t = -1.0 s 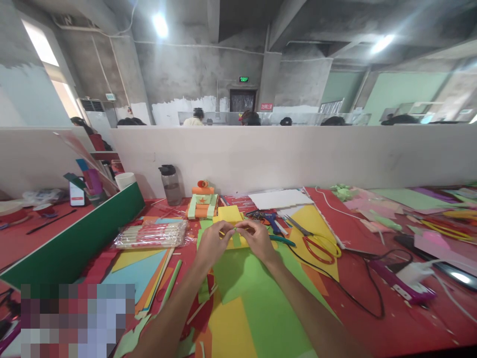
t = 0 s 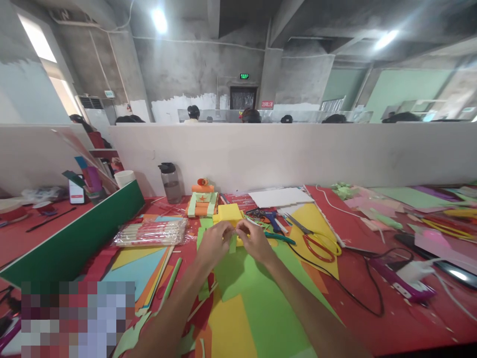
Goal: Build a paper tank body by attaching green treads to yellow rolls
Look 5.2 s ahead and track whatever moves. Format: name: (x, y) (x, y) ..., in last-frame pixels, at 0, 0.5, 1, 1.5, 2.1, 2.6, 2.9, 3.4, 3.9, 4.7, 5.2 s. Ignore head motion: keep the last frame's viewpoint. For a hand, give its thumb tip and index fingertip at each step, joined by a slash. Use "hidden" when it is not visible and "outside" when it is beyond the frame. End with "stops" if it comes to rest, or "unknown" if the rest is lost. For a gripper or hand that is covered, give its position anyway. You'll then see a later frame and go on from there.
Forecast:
light green paper strip: (233, 242) (232, 232) (233, 235) (236, 235) (233, 240) (232, 233) (236, 228) (233, 232) stops
left hand: (231, 231)/(234, 234) (231, 228)/(234, 226) (232, 226)/(234, 224) (233, 226)/(235, 227) (230, 232)/(234, 234) (230, 227)/(233, 229) (234, 228)/(236, 227) (231, 229)/(234, 224) (233, 227)/(235, 225) (231, 229)/(234, 232) (228, 233)/(232, 233)
right hand: (236, 229)/(236, 233) (236, 228)/(236, 225) (238, 226)/(235, 220) (238, 226)/(236, 224) (236, 229)/(234, 232) (236, 229)/(235, 223) (238, 228)/(236, 226) (236, 228)/(235, 224) (237, 226)/(233, 224) (235, 229)/(235, 229) (235, 229)/(234, 233)

